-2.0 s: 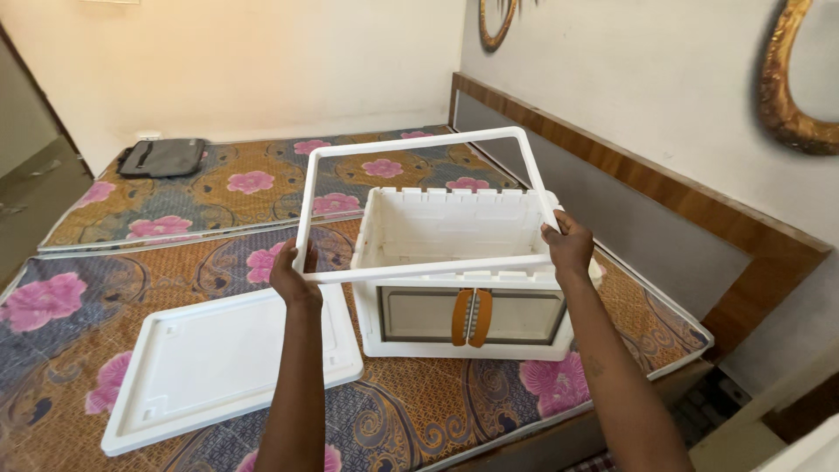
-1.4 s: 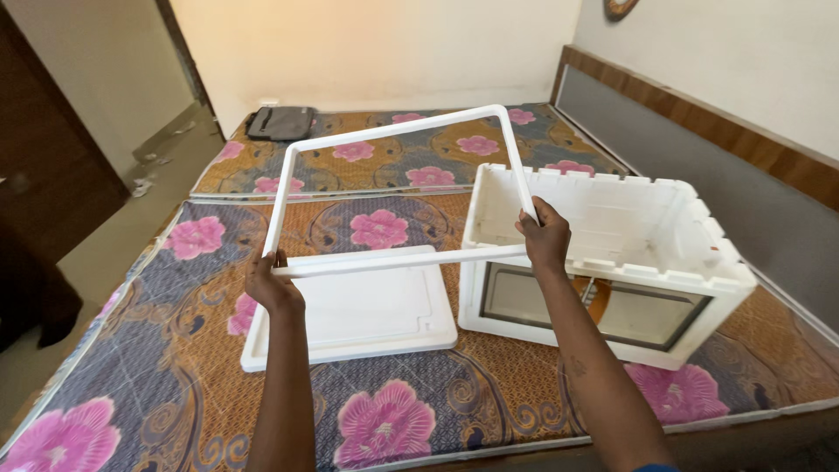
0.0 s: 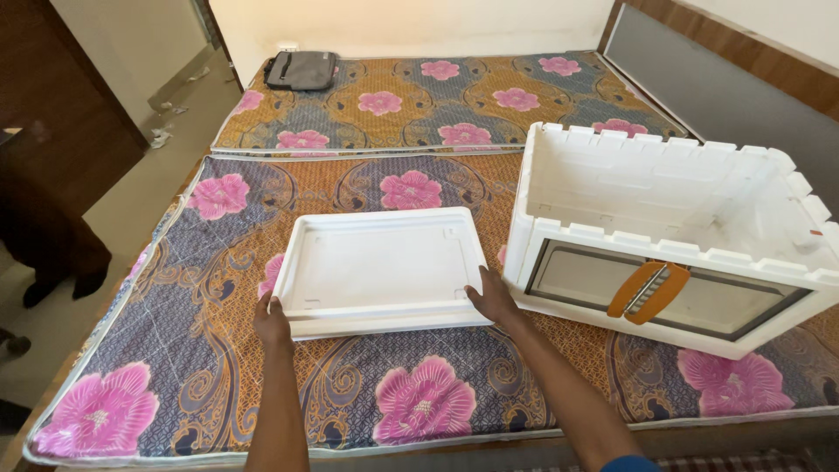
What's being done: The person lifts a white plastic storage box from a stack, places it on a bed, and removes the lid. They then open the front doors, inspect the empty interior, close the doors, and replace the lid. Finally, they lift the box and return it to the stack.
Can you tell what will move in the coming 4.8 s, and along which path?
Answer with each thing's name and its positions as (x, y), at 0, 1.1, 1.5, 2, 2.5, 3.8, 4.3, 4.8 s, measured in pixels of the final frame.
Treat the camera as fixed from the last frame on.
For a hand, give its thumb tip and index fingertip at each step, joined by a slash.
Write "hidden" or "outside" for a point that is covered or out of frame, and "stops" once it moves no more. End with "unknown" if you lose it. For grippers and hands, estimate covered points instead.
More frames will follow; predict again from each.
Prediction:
white storage box with orange door handles: (662, 240) (662, 240) (662, 240) (662, 240) (671, 243) (648, 239) (647, 234) (638, 234)
left hand: (274, 297)/(272, 290) (289, 304)/(271, 293) (430, 222)/(425, 213) (537, 206)/(528, 191) (545, 217)/(529, 193) (523, 186)/(521, 163) (528, 181)/(523, 162) (520, 180)/(524, 157)
right hand: (466, 288)/(483, 265) (466, 291)/(479, 267) (517, 264)/(525, 232) (789, 229)/(812, 202) outside (824, 244)/(823, 220) (821, 233)/(828, 215) (745, 189)/(764, 154)

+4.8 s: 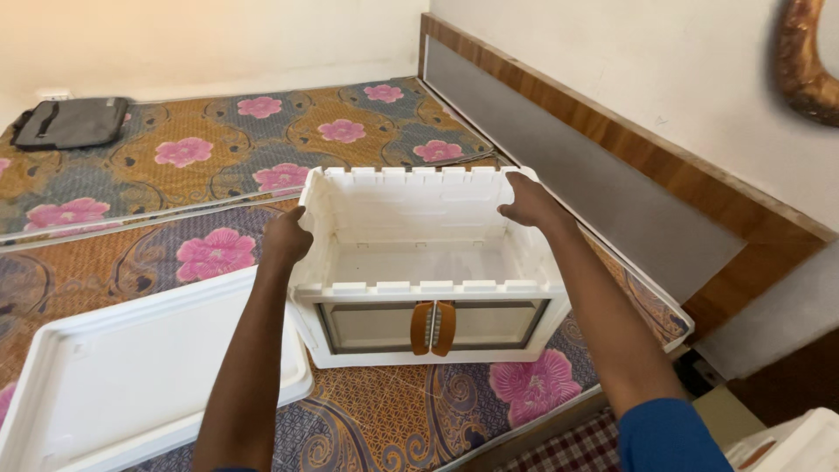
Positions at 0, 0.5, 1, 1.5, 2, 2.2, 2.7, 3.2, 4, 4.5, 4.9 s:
left hand: (299, 233)/(302, 206) (296, 236)/(298, 208) (301, 230)/(305, 205) (308, 215)/(311, 208) (307, 213)/(304, 194) (305, 214)/(302, 195) (310, 211)/(306, 195) (310, 211)/(307, 193) (314, 220)/(311, 202) (316, 219)/(312, 202) (313, 227)/(299, 208)
right hand: (502, 210)/(512, 175) (473, 202)/(478, 169) (471, 203)/(479, 170) (472, 204)/(479, 170) (473, 201)/(483, 168) (473, 204)/(480, 169) (467, 206)/(479, 169) (467, 203)/(478, 169) (534, 209)/(538, 191) (509, 215)/(520, 194) (466, 244)/(469, 221)

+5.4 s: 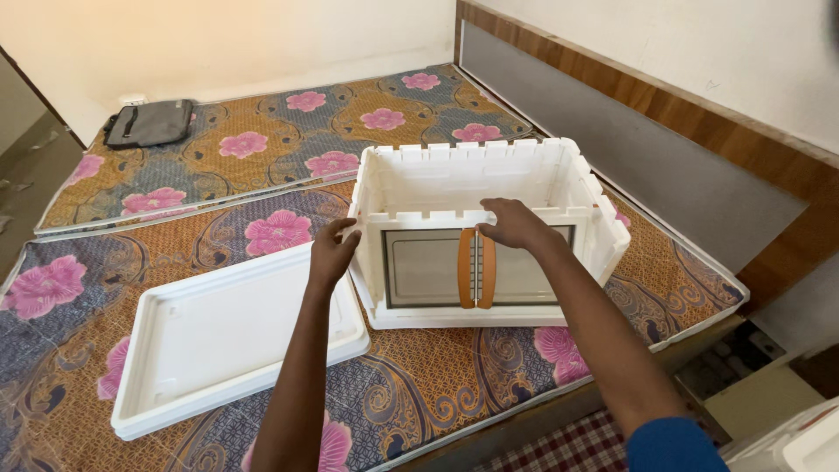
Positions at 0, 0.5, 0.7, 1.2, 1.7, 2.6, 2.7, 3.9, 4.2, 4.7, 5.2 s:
left hand: (360, 233)/(353, 220) (364, 254)/(355, 227) (364, 254)/(356, 229) (359, 252)/(358, 236) (354, 249)/(358, 235) (366, 249)/(367, 235) (367, 248)/(368, 237) (459, 257)/(461, 237) (360, 244)/(355, 227) (149, 312)/(139, 298) (92, 395)/(69, 386)
right hand: (477, 228)/(480, 201) (473, 236)/(476, 223) (476, 242)/(477, 230) (477, 254)/(477, 241) (477, 255)/(476, 240) (487, 253)/(484, 239) (491, 249)/(486, 234) (628, 214)/(627, 203) (545, 196)/(545, 181) (348, 234)/(348, 209) (300, 304)/(307, 270)

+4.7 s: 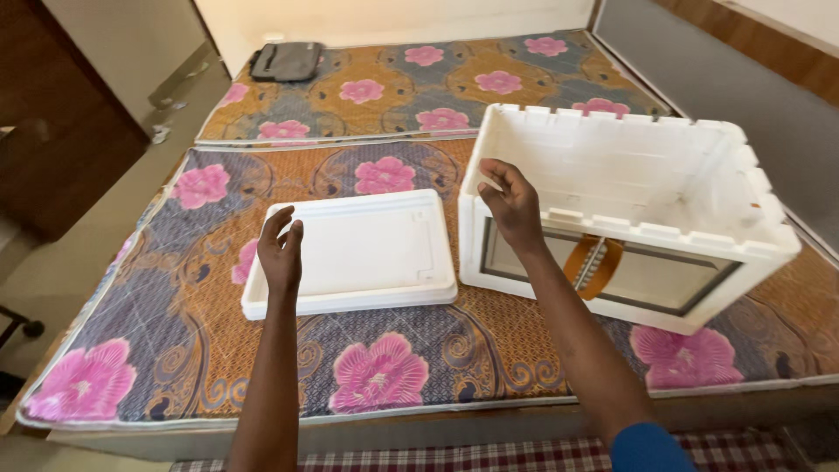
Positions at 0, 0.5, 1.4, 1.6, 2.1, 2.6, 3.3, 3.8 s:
white rectangular plastic rim frame: (351, 248) (336, 246) (336, 251) (317, 242) (349, 177) (467, 124) (611, 135) (614, 149)
left hand: (299, 222)/(291, 209) (236, 282)/(221, 270) (231, 303)/(218, 298) (222, 312)/(211, 306) (239, 257)/(231, 251) (330, 183)/(320, 178) (460, 161)/(455, 154) (469, 171)/(466, 159)
right hand: (482, 186)/(485, 163) (408, 247)/(419, 217) (418, 268)/(430, 240) (400, 260)/(413, 230) (445, 212)/(462, 172) (608, 175)/(618, 133) (777, 195)/(787, 162) (775, 206)/(783, 178)

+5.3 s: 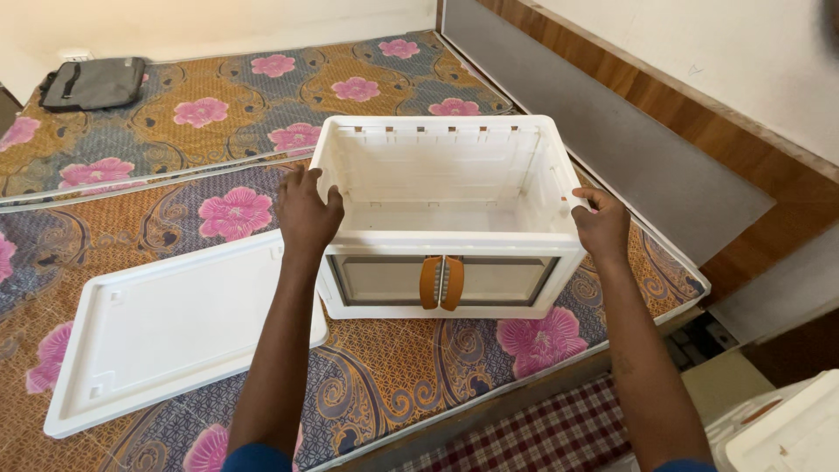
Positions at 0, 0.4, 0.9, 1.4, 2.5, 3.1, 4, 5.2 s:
left hand: (333, 191)/(317, 171) (316, 196)/(302, 178) (322, 199)/(310, 187) (344, 172)/(321, 161) (322, 169)/(319, 163) (325, 174)/(323, 168) (363, 170)/(334, 137) (378, 193)/(368, 148)
right hand: (578, 211)/(576, 193) (580, 212)/(580, 193) (580, 204)/(581, 183) (481, 156)/(478, 126) (442, 167)/(430, 140) (542, 157)/(549, 125) (552, 165)/(557, 153) (551, 171)/(558, 167)

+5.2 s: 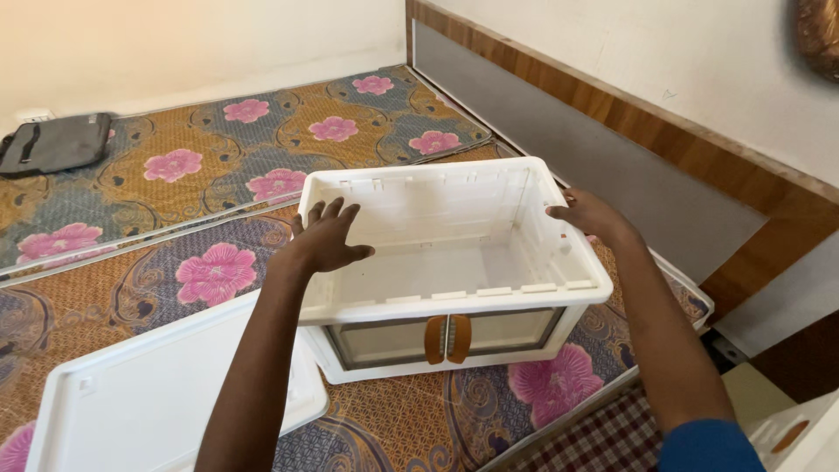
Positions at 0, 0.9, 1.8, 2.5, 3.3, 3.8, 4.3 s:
left hand: (369, 255)/(354, 206) (305, 270)/(297, 231) (307, 272)/(301, 231) (309, 276)/(300, 234) (309, 276)/(303, 236) (305, 272)/(296, 239) (294, 263)/(296, 257)
right hand: (548, 213)/(554, 205) (575, 247)/(578, 223) (581, 254)/(581, 227) (573, 251)/(567, 211) (578, 257)/(570, 214) (573, 252)/(570, 216) (571, 249)/(579, 221)

